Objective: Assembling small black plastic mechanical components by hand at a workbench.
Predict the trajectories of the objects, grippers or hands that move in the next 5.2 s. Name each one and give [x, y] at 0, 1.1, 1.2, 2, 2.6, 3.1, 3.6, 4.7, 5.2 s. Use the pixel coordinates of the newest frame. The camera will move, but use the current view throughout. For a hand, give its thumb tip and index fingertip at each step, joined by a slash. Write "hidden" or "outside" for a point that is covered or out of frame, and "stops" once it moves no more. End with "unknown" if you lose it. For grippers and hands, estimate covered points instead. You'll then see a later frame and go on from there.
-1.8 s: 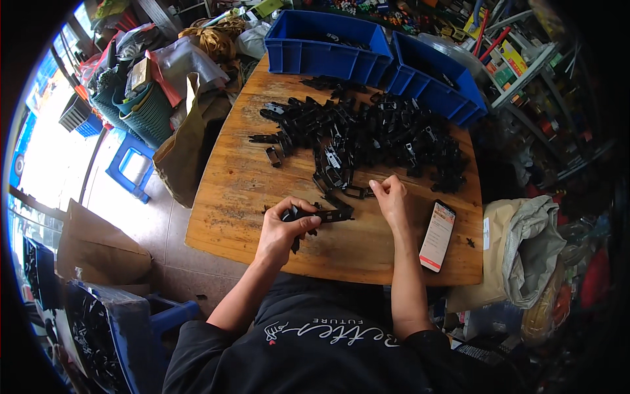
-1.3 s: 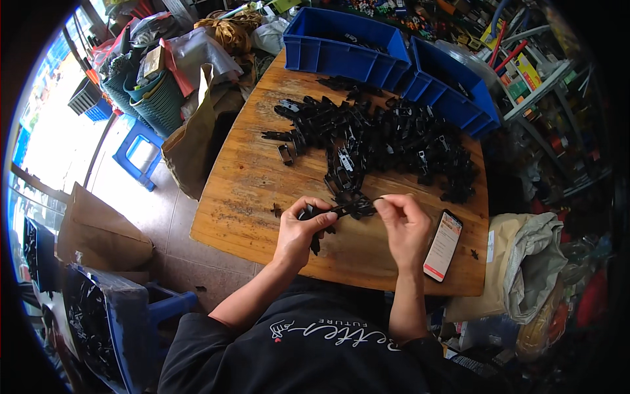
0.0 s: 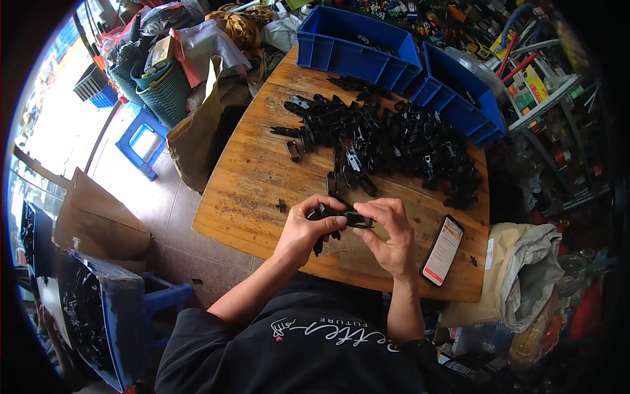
bunch of black plastic assemblies: [321, 231] [385, 208] [384, 206] hidden hidden hidden hidden hidden hidden
long black plastic base: hidden hidden hidden [324, 184] [330, 180] [334, 203] [337, 208] [354, 206] [365, 216]
left hand: [345, 220]/[341, 210] [399, 218]/[386, 177] [400, 215]/[393, 169] [302, 159]/[314, 149] [323, 194]/[323, 180] [316, 198]/[327, 186] [325, 205]/[332, 191] [343, 208]/[348, 195] [347, 216]/[356, 203]
right hand: [356, 232]/[362, 209] [392, 210]/[366, 190] [400, 212]/[376, 191] [379, 179]/[379, 170] [416, 178]/[426, 163] [421, 195]/[422, 188] [402, 199]/[404, 195] [380, 208]/[389, 193] [378, 227]/[387, 203]

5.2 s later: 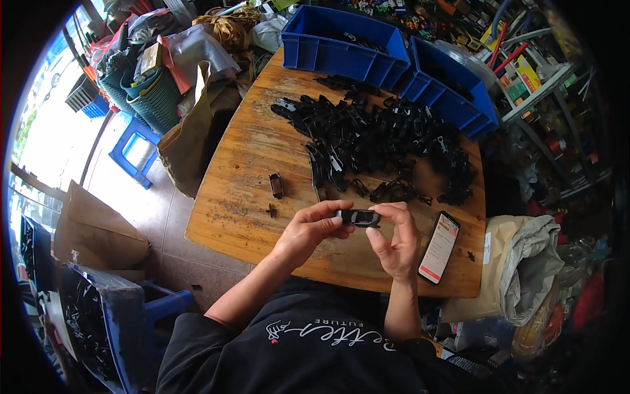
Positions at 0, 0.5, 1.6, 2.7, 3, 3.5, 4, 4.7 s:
long black plastic base: [357, 218] [358, 223] [250, 195] [295, 200] [301, 205] [292, 200] [281, 198] [315, 222]
long black plastic base: hidden hidden hidden [328, 198] [334, 200] [327, 196] [313, 186] [341, 209]
left hand: [339, 218]/[348, 204] [343, 224]/[351, 211] [257, 180]/[260, 181] [319, 204]/[322, 188] [325, 208]/[327, 191] [316, 201]/[318, 186] [306, 203]/[305, 178] [334, 220]/[334, 195]
right hand: [370, 229]/[379, 204] [369, 234]/[374, 217] [312, 176]/[325, 167] [379, 200]/[378, 203] [376, 197]/[377, 198] [355, 201]/[366, 186] [348, 207]/[352, 206] [349, 218]/[346, 217]

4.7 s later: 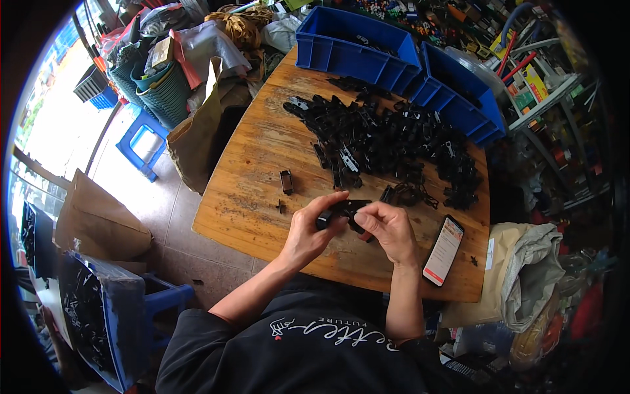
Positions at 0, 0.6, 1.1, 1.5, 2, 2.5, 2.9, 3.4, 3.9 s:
black plastic frame shell: [335, 226] [335, 226] [335, 226] [335, 226] [335, 226] [335, 226] [335, 226] [345, 225] [350, 221]
long black plastic base: [324, 220] [313, 214] [299, 208] [300, 206] [303, 203] [318, 215] [278, 192] [305, 211] [319, 224]
long black plastic base: [349, 207] [321, 211] [313, 205] [315, 202] hidden hidden hidden hidden hidden
long black plastic base: [363, 219] [363, 219] [345, 212] [352, 213] [344, 197] [349, 211] [323, 186] [343, 204] [348, 208]
left hand: [342, 218]/[343, 193] [316, 197]/[320, 195] [323, 216]/[324, 205] [325, 216]/[327, 202] [330, 209]/[327, 191] [344, 219]/[339, 203] [308, 193]/[307, 181] [332, 214]/[329, 196] [338, 219]/[334, 201]
right hand: [358, 216]/[355, 215] [357, 218]/[369, 204] [386, 205]/[397, 188] [434, 203]/[435, 196] [392, 211]/[394, 210] [364, 214]/[368, 210] [340, 217]/[353, 202] [354, 220]/[347, 217] [355, 217]/[357, 213]

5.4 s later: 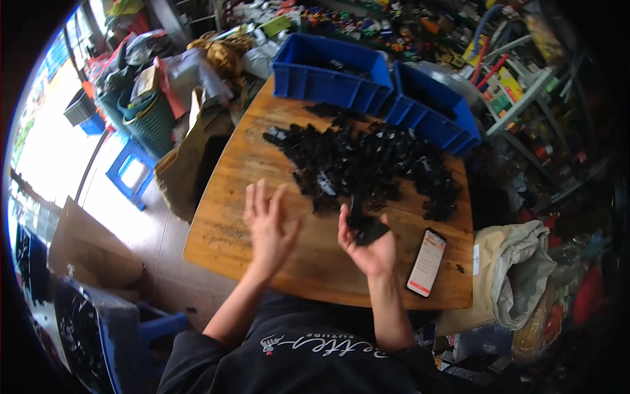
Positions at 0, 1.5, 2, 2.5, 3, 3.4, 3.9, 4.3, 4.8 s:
long black plastic base: hidden [322, 212] [334, 229] [314, 237] [304, 216] [331, 225] [319, 228] [276, 161] [275, 182]
left hand: [303, 220]/[288, 191] [299, 214]/[309, 207] [329, 236]/[333, 219] [303, 238]/[310, 227] [295, 225]/[298, 207] [324, 237]/[325, 215] [307, 225]/[309, 213] [289, 164]/[293, 161] [288, 190]/[290, 170]
right hand: [388, 208]/[368, 195] [378, 224]/[381, 220] [341, 231]/[347, 219] [359, 224]/[362, 216] [344, 214]/[350, 202] [341, 221]/[346, 232] [334, 225]/[327, 232] [321, 236]/[326, 233] [372, 208]/[376, 205]

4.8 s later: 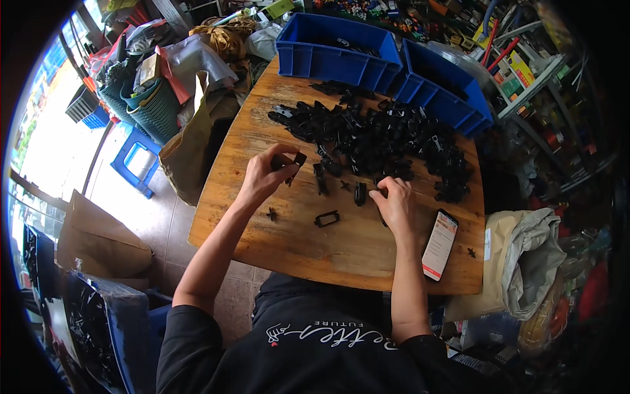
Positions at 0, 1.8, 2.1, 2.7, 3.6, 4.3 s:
black plastic frame shell: [327, 219] [342, 213] [333, 212] hidden hidden hidden
long black plastic base: [280, 163] [302, 215] [309, 218] [266, 204] [302, 226] [317, 231]
long black plastic base: [295, 167] [327, 203] [329, 211] hidden hidden hidden
long black plastic base: [320, 178] [320, 178] [320, 178] [325, 192] [333, 214] [341, 212]
left hand: [293, 170]/[294, 150] [315, 223]/[324, 194] [328, 223]/[329, 202] [261, 177]/[270, 174] [316, 214]/[319, 203] [327, 214]/[328, 204]
right hand: [380, 188]/[384, 185] [336, 221]/[344, 206] [337, 224]/[345, 205] [319, 186]/[329, 178] [397, 196]/[400, 193] [363, 199]/[376, 186]

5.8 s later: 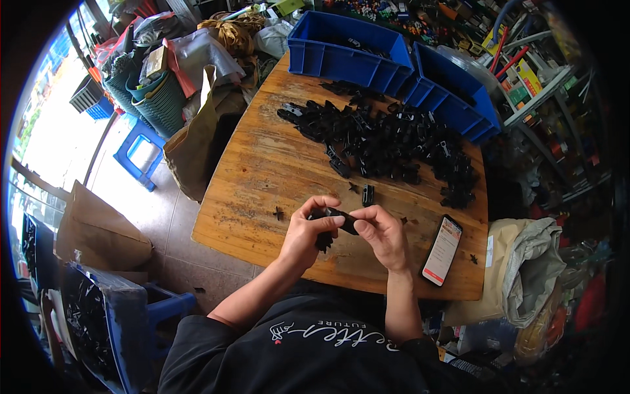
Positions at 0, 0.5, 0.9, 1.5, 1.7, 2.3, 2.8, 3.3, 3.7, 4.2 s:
long black plastic base: [323, 236] [292, 214] [283, 212] [315, 225] [322, 227] [305, 221] [309, 224] [316, 231] [303, 225] [300, 222]
long black plastic base: [343, 220] [302, 194] [290, 190] [318, 201] hidden hidden hidden hidden hidden hidden
long black plastic base: [339, 164] [339, 164] [345, 172] [355, 185] [351, 201] [334, 201] [331, 204] [337, 211] [330, 205] [328, 200]
small black plastic insert: [403, 221] [403, 221] [403, 221] [403, 221] [403, 221] [403, 221] [378, 215] [348, 208] hidden hidden
left hand: [339, 217]/[335, 204] [284, 179]/[296, 182] [269, 177]/[282, 183] [322, 207]/[325, 191] [328, 209]/[328, 196] [317, 211]/[308, 195] [324, 213]/[312, 198] [333, 221]/[322, 205] [314, 213]/[306, 198] [309, 207]/[303, 193]
right hand: [356, 222]/[353, 215] [310, 198]/[309, 188] [307, 178]/[326, 162] [368, 183]/[369, 178] [364, 205]/[364, 197] [405, 225]/[403, 210] [383, 210]/[390, 213] [357, 204]/[363, 204] [381, 193]/[386, 181] [373, 207]/[379, 204]

